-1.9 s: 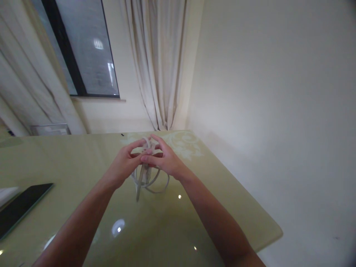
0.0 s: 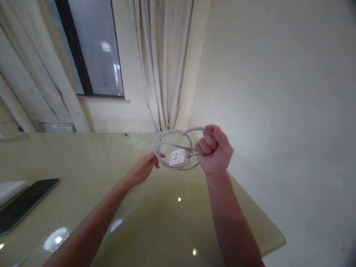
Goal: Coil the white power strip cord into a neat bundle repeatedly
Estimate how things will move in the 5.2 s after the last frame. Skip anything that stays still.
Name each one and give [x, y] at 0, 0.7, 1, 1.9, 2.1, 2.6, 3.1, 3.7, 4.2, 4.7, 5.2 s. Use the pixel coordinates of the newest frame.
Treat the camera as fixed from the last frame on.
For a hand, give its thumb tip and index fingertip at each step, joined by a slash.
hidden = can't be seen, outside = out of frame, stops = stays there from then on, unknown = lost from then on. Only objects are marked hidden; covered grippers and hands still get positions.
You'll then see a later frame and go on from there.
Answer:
white power strip with cord: [177, 154] [166, 158] [160, 158] [162, 163] [162, 165] [153, 165] [157, 169] [160, 173] [147, 167] [133, 157] [126, 161]
left hand: [160, 156]/[163, 157] [142, 141]/[153, 147] [141, 136]/[145, 140] [146, 142]/[147, 152] [147, 141]/[148, 149] [132, 139]/[134, 143] [125, 148]/[125, 142] [146, 158]/[145, 166] [123, 143]/[126, 152] [118, 130]/[122, 132] [115, 126]/[118, 131]
right hand: [214, 125]/[204, 128] [201, 127]/[193, 127] [186, 128]/[180, 132] [188, 129]/[186, 132] [186, 128]/[185, 132] [181, 129]/[180, 140] [229, 117]/[218, 124] [233, 120]/[222, 135] [230, 121]/[222, 136] [178, 133]/[176, 140] [168, 154]/[167, 160]

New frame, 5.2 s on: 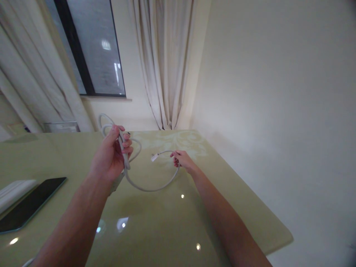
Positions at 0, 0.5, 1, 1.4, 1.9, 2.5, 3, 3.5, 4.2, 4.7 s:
white power strip with cord: [131, 159] [127, 176] [130, 173] [169, 169] [158, 169] [156, 171] [156, 182] [154, 194] [163, 205] [151, 199]
left hand: [119, 125]/[123, 130] [107, 129]/[110, 128] [127, 129]/[130, 138] [147, 141]/[149, 144] [138, 136]/[138, 147] [124, 130]/[125, 143] [128, 133]/[128, 144] [133, 134]/[133, 146] [156, 143]/[161, 139] [129, 137]/[127, 145]
right hand: [171, 152]/[171, 158] [132, 190]/[137, 191] [157, 145]/[154, 152] [170, 135]/[165, 144] [157, 152]/[160, 151] [179, 138]/[175, 135] [176, 141]/[173, 137] [163, 148]/[165, 152] [145, 158]/[149, 156] [173, 135]/[170, 133]

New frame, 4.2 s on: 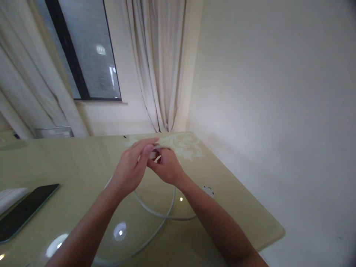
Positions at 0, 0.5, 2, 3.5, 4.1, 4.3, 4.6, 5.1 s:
white power strip with cord: [159, 206] [147, 201] [165, 159] [165, 179] [156, 189] [153, 188] [147, 175] [143, 176]
left hand: [150, 145]/[156, 141] [124, 140]/[122, 148] [123, 128]/[123, 142] [148, 178]/[152, 180] [153, 188]/[157, 190] [123, 176]/[130, 179] [116, 181]/[112, 196] [109, 186]/[107, 197]
right hand: [141, 160]/[145, 159] [168, 137]/[165, 134] [186, 153]/[181, 149] [186, 189]/[182, 193] [169, 196]/[167, 203] [173, 198]/[169, 197] [173, 199]/[170, 193] [170, 202]/[160, 201]

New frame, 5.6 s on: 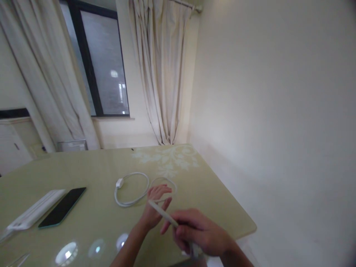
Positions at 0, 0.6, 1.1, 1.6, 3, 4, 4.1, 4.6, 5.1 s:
white power strip with cord: [146, 194] [146, 183] [138, 172] [138, 173] [165, 153] [171, 154] [167, 155] [156, 157] [173, 153]
left hand: [169, 200]/[169, 193] [167, 170]/[169, 182] [157, 154]/[161, 157] [157, 157]/[163, 166] [167, 177]/[164, 182] [161, 155]/[164, 157] [161, 156]/[163, 156] [155, 152]/[154, 150] [164, 174]/[171, 195]
right hand: [178, 226]/[165, 233] [184, 155]/[193, 169] [142, 182]/[150, 181] [138, 204]/[154, 196] [179, 143]/[178, 155] [173, 147]/[172, 157] [168, 150]/[167, 160] [153, 162]/[155, 169] [171, 149]/[170, 160]

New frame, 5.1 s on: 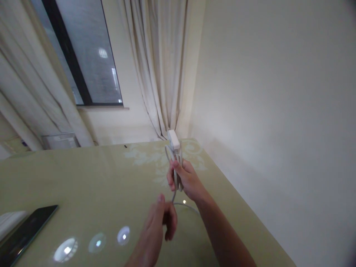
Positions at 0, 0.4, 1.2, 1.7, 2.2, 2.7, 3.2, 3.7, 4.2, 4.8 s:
white power strip with cord: [175, 163] [183, 160] [170, 169] [161, 166] [170, 195] [168, 197] [170, 207] [201, 155] [198, 169] [198, 169]
left hand: [163, 194]/[172, 226] [174, 190]/[181, 186] [137, 158]/[141, 160] [145, 169]/[150, 168] [170, 186]/[173, 175] [155, 180]/[158, 179] [169, 185]/[172, 181] [174, 190]/[175, 186] [170, 190]/[171, 193] [152, 212]/[148, 225]
right hand: [172, 159]/[171, 174] [200, 167]/[189, 182] [178, 155]/[178, 168] [150, 185]/[162, 186] [161, 187]/[168, 195] [202, 203]/[200, 187] [175, 190]/[177, 192] [195, 158]/[193, 155] [176, 192]/[174, 189] [180, 191]/[182, 196]

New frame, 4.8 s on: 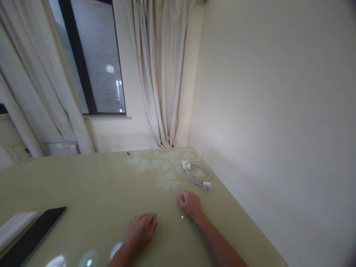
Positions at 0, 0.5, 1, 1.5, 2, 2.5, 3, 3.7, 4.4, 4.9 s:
white power strip with cord: [197, 174] [197, 174] [197, 174] [196, 172] [176, 186] [155, 202] [149, 200] [144, 208] [154, 203] [171, 213]
left hand: [155, 215]/[151, 228] [153, 213]/[147, 226] [154, 213]/[146, 226] [154, 212]/[146, 225] [155, 208]/[156, 215] [146, 200]/[147, 200] [134, 197]/[129, 204] [116, 198]/[115, 202] [128, 201]/[134, 187] [128, 223]/[136, 208]
right hand: [180, 196]/[182, 201] [180, 196]/[181, 203] [180, 195]/[182, 202] [195, 180]/[196, 178] [171, 199]/[171, 198] [162, 199]/[157, 199] [217, 173]/[215, 182] [221, 184]/[224, 198] [173, 235]/[173, 215] [204, 187]/[202, 202]

